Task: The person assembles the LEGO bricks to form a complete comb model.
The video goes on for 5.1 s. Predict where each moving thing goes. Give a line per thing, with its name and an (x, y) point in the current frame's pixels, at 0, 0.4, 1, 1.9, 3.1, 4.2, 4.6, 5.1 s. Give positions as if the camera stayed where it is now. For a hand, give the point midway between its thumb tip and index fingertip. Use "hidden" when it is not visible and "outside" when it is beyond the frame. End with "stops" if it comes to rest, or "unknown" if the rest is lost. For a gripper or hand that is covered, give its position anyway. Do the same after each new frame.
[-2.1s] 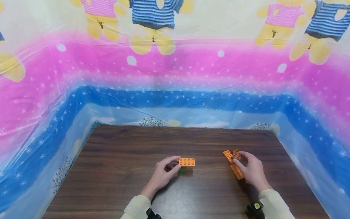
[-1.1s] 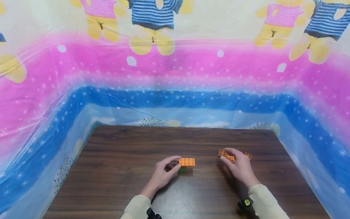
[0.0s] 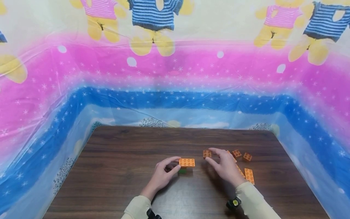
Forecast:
brown 2x2 brick: (207, 154) (202, 153) (194, 155) (187, 158) (184, 160) stops
right hand: (202, 152) (197, 151) (190, 153) (183, 156) (179, 157) stops

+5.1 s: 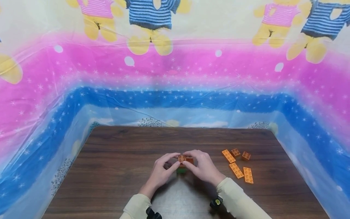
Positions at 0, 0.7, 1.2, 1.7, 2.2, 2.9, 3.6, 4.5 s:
right hand: (179, 157) (179, 157) (179, 157) (182, 156) (195, 154) (211, 158) (224, 162) (228, 165)

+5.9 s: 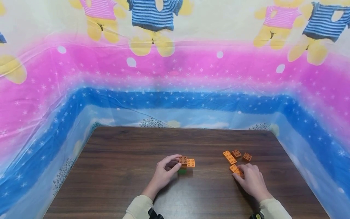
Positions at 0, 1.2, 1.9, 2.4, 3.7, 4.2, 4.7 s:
orange 2x4 plate: (237, 170) (232, 164) (225, 162) (219, 160) (199, 156) (193, 156) (190, 157)
right hand: (229, 168) (225, 161) (219, 158) (212, 157) (193, 153) (187, 154) (185, 155)

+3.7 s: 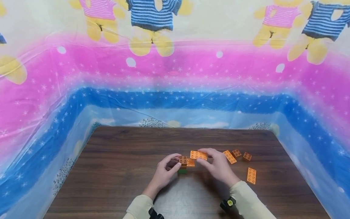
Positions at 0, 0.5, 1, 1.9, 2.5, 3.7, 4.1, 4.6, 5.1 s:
orange 2x4 plate: (199, 156) (192, 156) (190, 157) (187, 159) stops
right hand: (193, 153) (187, 154) (185, 154) (182, 156) stops

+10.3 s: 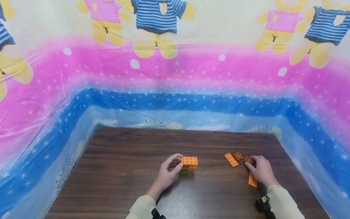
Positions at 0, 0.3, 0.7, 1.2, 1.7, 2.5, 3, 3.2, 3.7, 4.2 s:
brown 2x2 brick: (249, 160) (249, 159) (249, 157) (244, 155) (233, 155) (217, 155) (208, 154) (205, 153) (198, 153) (193, 155)
right hand: (241, 158) (241, 157) (241, 155) (236, 152) (226, 151) (210, 153) (203, 152) (199, 152) (193, 151) (187, 153)

